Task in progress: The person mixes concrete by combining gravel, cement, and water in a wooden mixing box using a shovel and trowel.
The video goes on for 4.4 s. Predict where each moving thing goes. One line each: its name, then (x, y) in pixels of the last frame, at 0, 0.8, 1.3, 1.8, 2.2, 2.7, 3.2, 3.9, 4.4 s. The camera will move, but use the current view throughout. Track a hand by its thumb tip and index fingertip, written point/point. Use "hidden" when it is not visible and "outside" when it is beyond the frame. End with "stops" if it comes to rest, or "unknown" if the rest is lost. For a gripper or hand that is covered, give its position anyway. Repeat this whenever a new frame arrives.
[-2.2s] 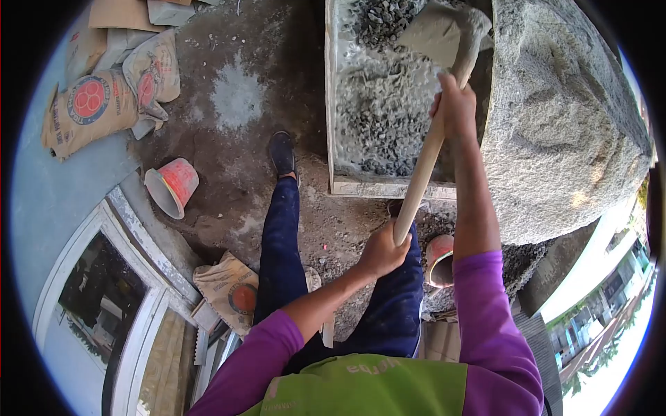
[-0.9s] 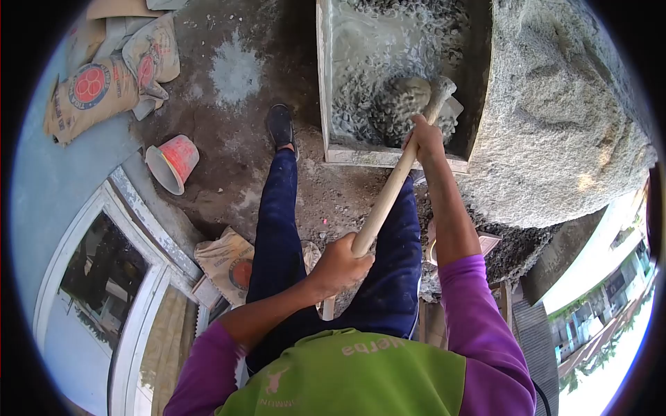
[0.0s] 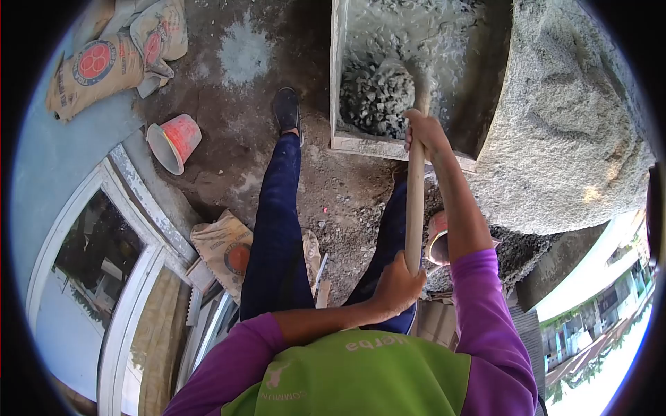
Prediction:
wooden-handled hoe: (417, 156) (423, 146) (488, 51) (457, 46) (413, 31) outside (423, 84) (447, 74) (482, 27)
left hand: (423, 270)/(410, 262) (419, 268)/(411, 264) (469, 157)/(462, 153) (407, 195)/(398, 184) (394, 150)/(387, 147) (401, 125)/(388, 121) (394, 208)/(382, 200) (420, 187)/(408, 182) (476, 120)/(469, 118)
right hand: (407, 111)/(409, 121) (415, 114)/(416, 125) (488, 17)/(486, 29) (453, 11)/(452, 24) outside/(409, 11) outside (421, 56)/(421, 67) (446, 47)/(444, 60) outside/(473, 12)

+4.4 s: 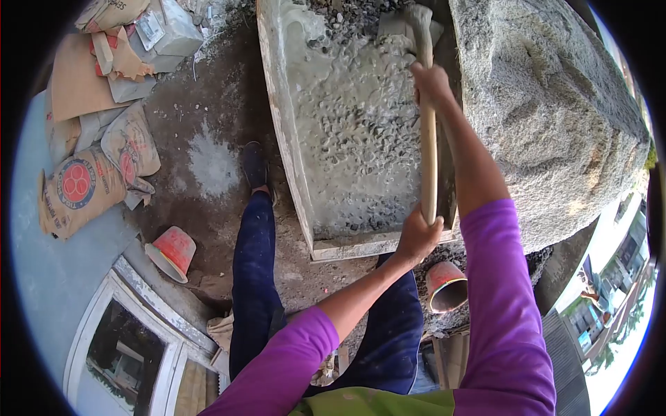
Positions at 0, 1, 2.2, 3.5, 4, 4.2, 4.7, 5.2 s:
wooden-handled hoe: (428, 104) (368, 139) (366, 183) (447, 198) (423, 230) (412, 223) (346, 186) (335, 25)
left hand: (437, 216)/(431, 214) (382, 266)/(371, 262) (391, 304)/(382, 302) (450, 318)/(444, 313) (422, 340)/(415, 340) (387, 347)/(380, 337) (262, 333)/(264, 314) (289, 135)/(285, 134)
right hand: (412, 66)/(417, 83) (353, 100)/(358, 117) (347, 128)/(354, 146) (433, 149)/(436, 165) (412, 193)/(415, 206) (407, 184)/(408, 197) (370, 141)/(368, 155) outside/(354, 3)

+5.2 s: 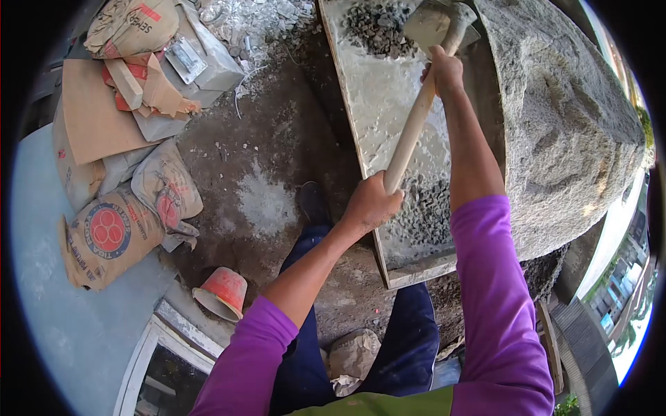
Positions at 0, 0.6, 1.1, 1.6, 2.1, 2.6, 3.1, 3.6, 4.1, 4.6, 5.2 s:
wooden-handled hoe: (430, 88) (458, 91) (428, 141) (466, 275) (434, 374) (515, 240) (547, 156) (483, 18) outside outside (417, 45)
left hand: (401, 194)/(391, 190) (434, 194)/(429, 191) (411, 261)/(406, 261) (267, 374)/(248, 354) outside unknown
right hand: (431, 46)/(431, 59) (458, 45)/(460, 56) (421, 110)/(424, 122) (507, 194)/(491, 205) (474, 298)/(455, 292) (509, 231)/(486, 228) (514, 189)/(497, 183) (478, 66)/(467, 59) (465, 11)/(452, 5) (452, 25)/(443, 16) (423, 94)/(408, 87)

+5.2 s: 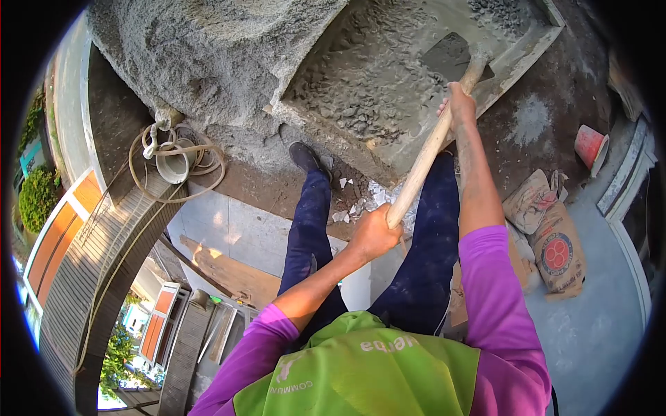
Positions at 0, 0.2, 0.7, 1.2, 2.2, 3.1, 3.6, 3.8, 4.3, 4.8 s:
wooden-handled hoe: (442, 125) (392, 158) (404, 137) (444, 109) (465, 107) (449, 118) (381, 138) (408, 157) (415, 50) (341, 116)
left hand: (398, 224)/(391, 219) (353, 244)/(347, 240) (331, 263)/(322, 256) (410, 204)/(404, 200) (397, 232)/(384, 221) (407, 240)/(401, 231) (386, 243)/(378, 238) (412, 269)/(401, 261) (358, 148)/(354, 136) (337, 216)/(330, 212)
right hand: (450, 83)/(449, 93) (403, 118)/(401, 125) (415, 94)/(415, 104) (449, 69)/(449, 79) (474, 60)/(472, 69) (453, 72)/(454, 80) (367, 101)/(369, 108) (396, 123)/(395, 129) (430, 7)/(431, 14) (337, 79)/(339, 86)

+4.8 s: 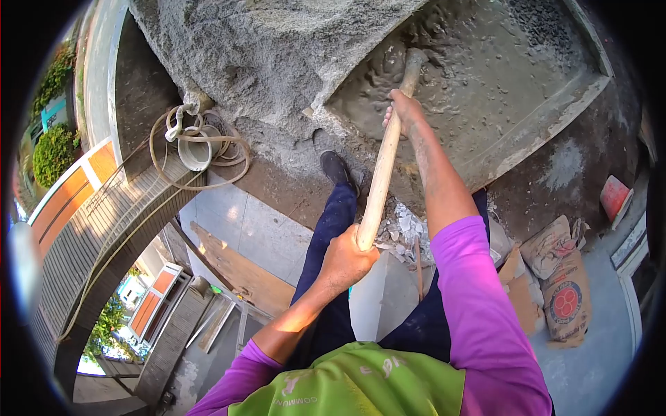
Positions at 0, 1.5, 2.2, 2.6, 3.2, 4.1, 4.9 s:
wooden-handled hoe: (391, 137) (386, 133) (498, 121) (528, 130) (432, 171) (507, 92) (416, 169)
left hand: (372, 248)/(364, 242) (353, 241)/(347, 235) (411, 256)/(406, 240) (483, 229)/(480, 220) (376, 253)/(369, 240) (454, 186)/(448, 173) (374, 275)/(360, 261)
right hand: (389, 94)/(390, 102) (391, 91)/(393, 98) (501, 83)/(496, 93) (528, 93)/(526, 101) (443, 138)/(440, 144) (513, 53)/(510, 61) (420, 127)/(419, 133)

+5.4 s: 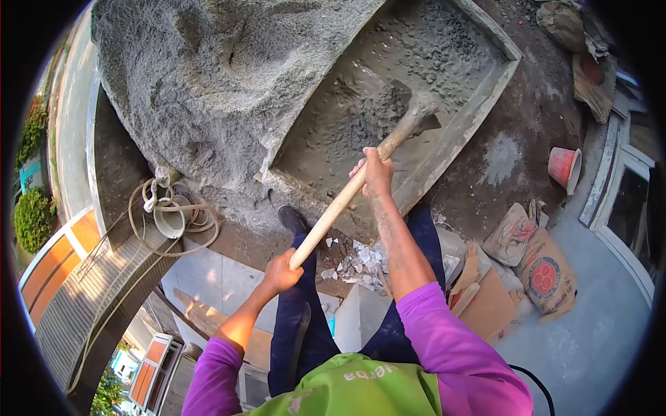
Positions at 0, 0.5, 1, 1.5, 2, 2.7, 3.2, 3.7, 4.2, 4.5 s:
wooden-handled hoe: (369, 168) (418, 99) (463, 83) (453, 109) (399, 163) (483, 214) (539, 202) (585, 202) (585, 248) (585, 248)
left hand: (299, 269)/(294, 260) (388, 179)/(384, 170) (404, 195)/(399, 183) (394, 207)/(390, 200) (357, 282)/(352, 275) (369, 278)/(352, 269) (402, 244)/(386, 245) (459, 214)/(434, 206) (564, 69)/(552, 73) (555, 52)/(551, 59)
right hand: (367, 148)/(367, 153) (432, 66)/(431, 74) (446, 69)/(447, 75) (445, 93)/(445, 100) (386, 148)/(389, 154) (406, 175)/(406, 183) (538, 264)/(535, 267) (578, 229)/(572, 230) (614, 170)/(610, 174) (617, 117)/(614, 122)

